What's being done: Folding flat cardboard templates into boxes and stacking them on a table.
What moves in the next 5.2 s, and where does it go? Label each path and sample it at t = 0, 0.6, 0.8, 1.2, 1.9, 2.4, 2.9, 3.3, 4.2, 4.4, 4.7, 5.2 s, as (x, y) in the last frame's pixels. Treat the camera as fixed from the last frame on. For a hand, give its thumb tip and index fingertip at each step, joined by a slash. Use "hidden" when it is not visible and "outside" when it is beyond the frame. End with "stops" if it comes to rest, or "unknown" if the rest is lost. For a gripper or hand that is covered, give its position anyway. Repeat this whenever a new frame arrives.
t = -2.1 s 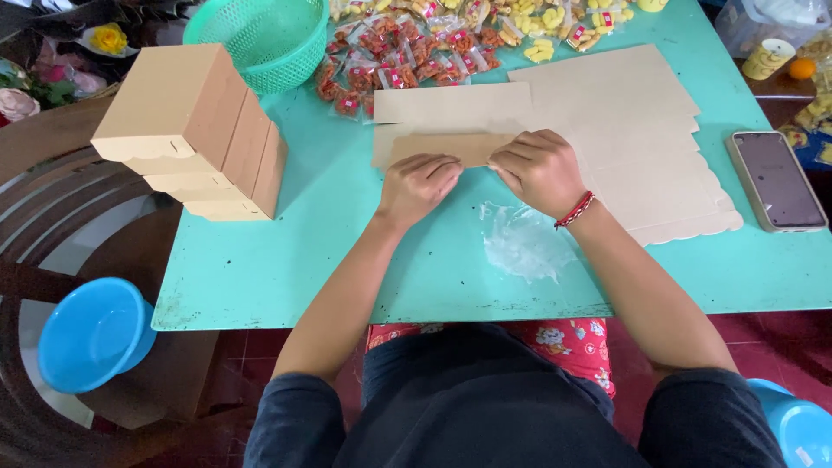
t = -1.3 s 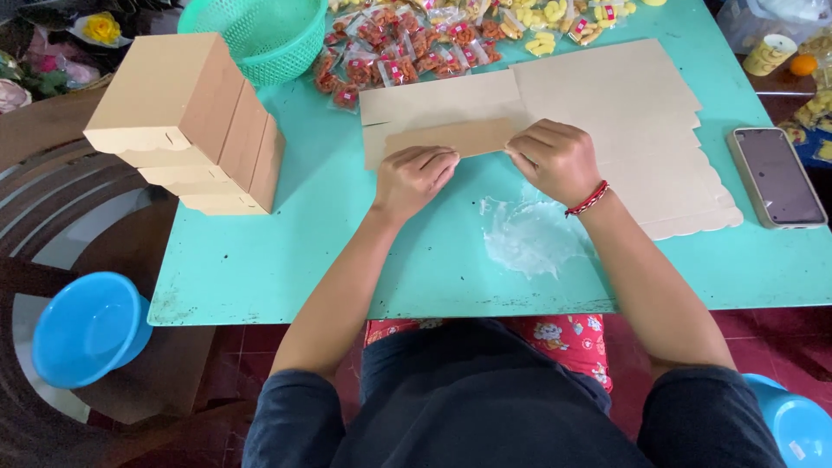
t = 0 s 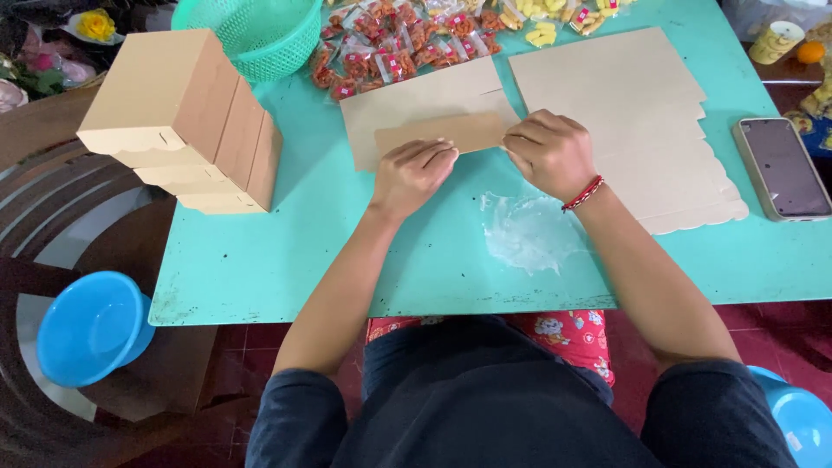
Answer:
brown cardboard box template: (426, 112) (440, 120) (441, 118) (456, 110) (469, 100) (461, 110) (453, 114) (474, 99) (471, 105) (461, 111) (455, 118) (454, 126)
left hand: (451, 149)/(451, 158) (469, 158)/(469, 163) (465, 154)/(466, 158) (448, 143)/(446, 153) (427, 138)/(424, 143) (458, 150)/(457, 152) (464, 151)/(465, 158) (427, 138)/(430, 145) (429, 142)/(431, 153) (450, 156)/(450, 166) (462, 165)/(456, 174) (453, 177)/(449, 132)
right hand: (510, 134)/(510, 149) (495, 149)/(491, 160) (494, 145)/(492, 156) (506, 133)/(504, 146) (527, 119)/(526, 137) (503, 137)/(504, 153) (498, 142)/(500, 156) (528, 119)/(528, 136) (519, 128)/(521, 145) (501, 143)/(506, 158) (491, 158)/(495, 166) (484, 163)/(487, 174)

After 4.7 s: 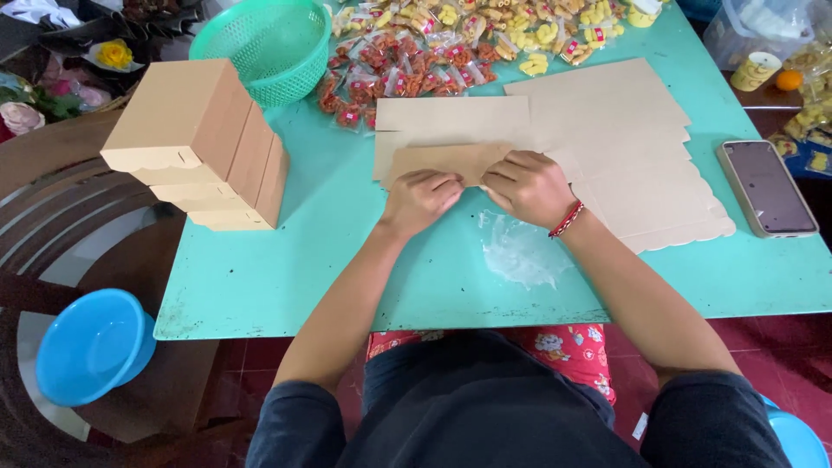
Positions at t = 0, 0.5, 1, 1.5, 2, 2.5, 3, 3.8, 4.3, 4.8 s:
brown cardboard box template: (454, 139) (453, 147) (456, 144) (468, 125) (489, 147) (502, 154) (458, 93) (459, 100) (450, 100) (454, 106)
left hand: (461, 183)/(455, 191) (452, 195)/(448, 153) (456, 206)/(439, 145) (444, 181)/(424, 121) (457, 192)/(416, 127) (436, 215)/(394, 133) (395, 170)/(388, 166) (455, 169)/(425, 147) (445, 153)/(446, 145) (451, 161)/(443, 157)
right hand: (487, 176)/(492, 184) (482, 181)/(484, 191) (479, 179)/(482, 189) (512, 150)/(535, 105) (516, 147)/(573, 87) (532, 141)/(558, 110) (535, 135)/(550, 147) (508, 164)/(509, 137) (498, 176)/(491, 156) (503, 166)/(504, 140)

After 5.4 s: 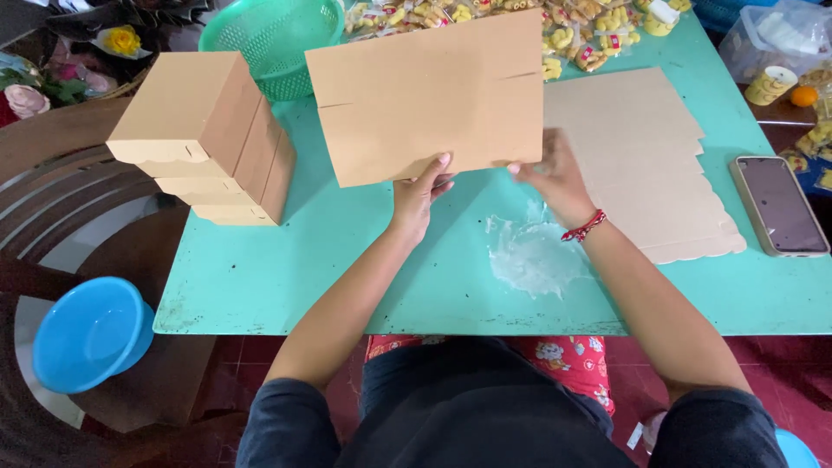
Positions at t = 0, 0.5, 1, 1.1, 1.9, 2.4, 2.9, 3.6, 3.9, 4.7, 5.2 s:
brown cardboard box template: (432, 97) (490, 106) (485, 109) (487, 113) (492, 106) (503, 98) (519, 83) (482, 111) (469, 113) (478, 101) (473, 92)
left hand: (450, 156)/(438, 158) (491, 174)/(483, 171) (486, 176)/(479, 165) (485, 177)/(475, 165) (487, 174)/(481, 166) (475, 164)/(472, 168) (460, 156)/(460, 160) (495, 183)/(497, 182) (484, 181)/(489, 183) (480, 172)/(478, 165) (471, 163)/(465, 155)
right hand: (497, 168)/(521, 136) (492, 178)/(485, 180) (493, 183)/(493, 173) (494, 183)/(493, 174) (498, 172)/(498, 173) (502, 169)/(504, 172) (517, 157)/(521, 157) (499, 178)/(502, 182) (506, 172)/(508, 181) (517, 163)/(514, 165) (529, 152)/(532, 147)

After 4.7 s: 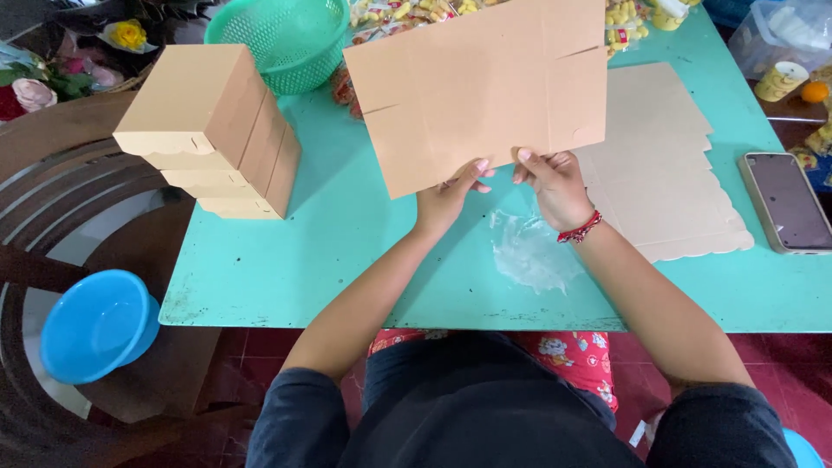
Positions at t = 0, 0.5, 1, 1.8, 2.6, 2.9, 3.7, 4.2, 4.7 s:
brown cardboard box template: (484, 94) (479, 84) (521, 78) (519, 81) (503, 69) (505, 68) (466, 105) (482, 123) (504, 112)
left hand: (485, 165)/(484, 158) (476, 156)/(470, 148) (478, 163)/(474, 158) (482, 156)/(478, 154) (452, 142)/(460, 149) (452, 140)/(458, 152) (451, 138)/(453, 147) (462, 164)/(438, 195) (474, 174)/(477, 182)
right hand: (522, 156)/(519, 158) (535, 146)/(537, 141) (534, 151)/(539, 146) (517, 160)/(525, 155) (547, 135)/(551, 138) (551, 135)/(553, 136) (546, 135)/(549, 125) (572, 128)/(608, 83) (523, 158)/(585, 89)

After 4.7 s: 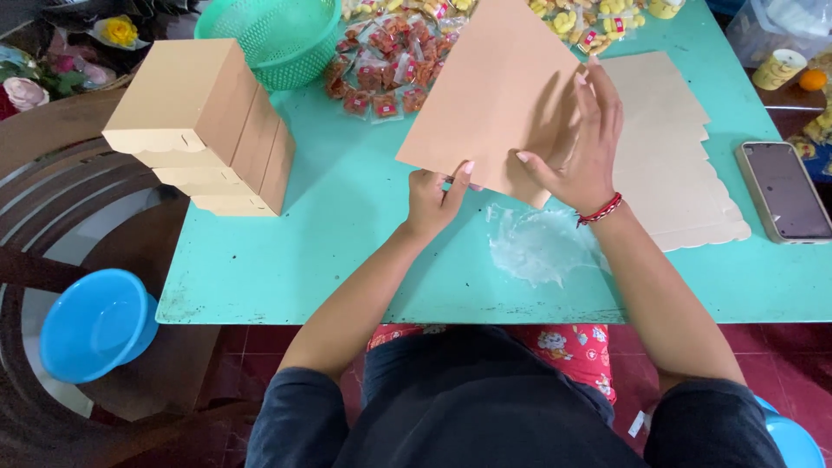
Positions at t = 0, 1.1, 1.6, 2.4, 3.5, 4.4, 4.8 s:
brown cardboard box template: (497, 104) (493, 115) (516, 133) (476, 134) (480, 137) (484, 139) (471, 137)
left hand: (468, 167)/(472, 175) (465, 158)/(407, 121) (485, 166)/(474, 148) (488, 164)/(494, 165) (474, 167)/(474, 175) (464, 172)/(462, 188) (450, 167)/(444, 189)
right hand: (517, 150)/(577, 79) (501, 156)/(504, 133) (522, 164)/(516, 160) (502, 155)/(494, 147) (496, 168)/(493, 175) (489, 172)/(492, 178) (501, 166)/(503, 171)

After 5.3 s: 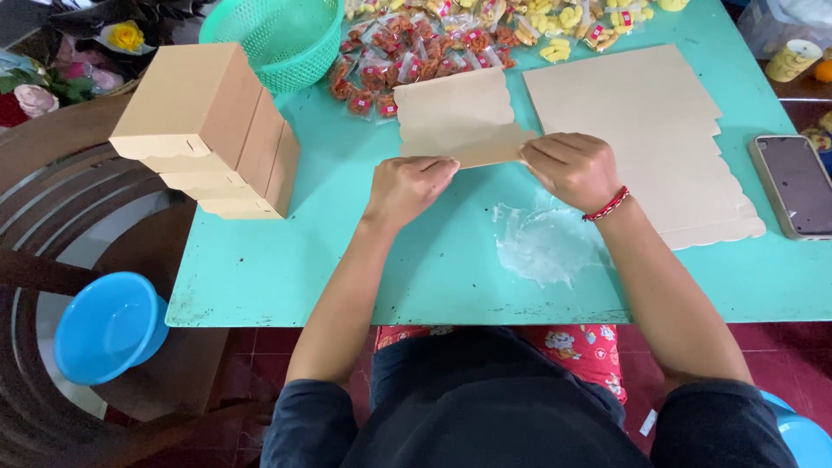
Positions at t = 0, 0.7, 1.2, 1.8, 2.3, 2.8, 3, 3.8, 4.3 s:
brown cardboard box template: (462, 127) (459, 126) (476, 126) (472, 132) (481, 122) (468, 117) (463, 115) (446, 121) (447, 125)
left hand: (437, 160)/(433, 183) (433, 159)/(436, 175) (419, 154)/(422, 176) (469, 171)/(477, 178) (430, 156)/(431, 176) (411, 153)/(415, 176) (412, 152)/(416, 172) (410, 153)/(413, 163) (430, 164)/(426, 166)
right hand: (525, 151)/(525, 156) (534, 152)/(546, 121) (514, 152)/(520, 159) (497, 167)/(499, 174) (523, 144)/(527, 156) (546, 134)/(546, 143) (555, 127)/(554, 140) (593, 116)/(574, 102) (509, 158)/(511, 151)

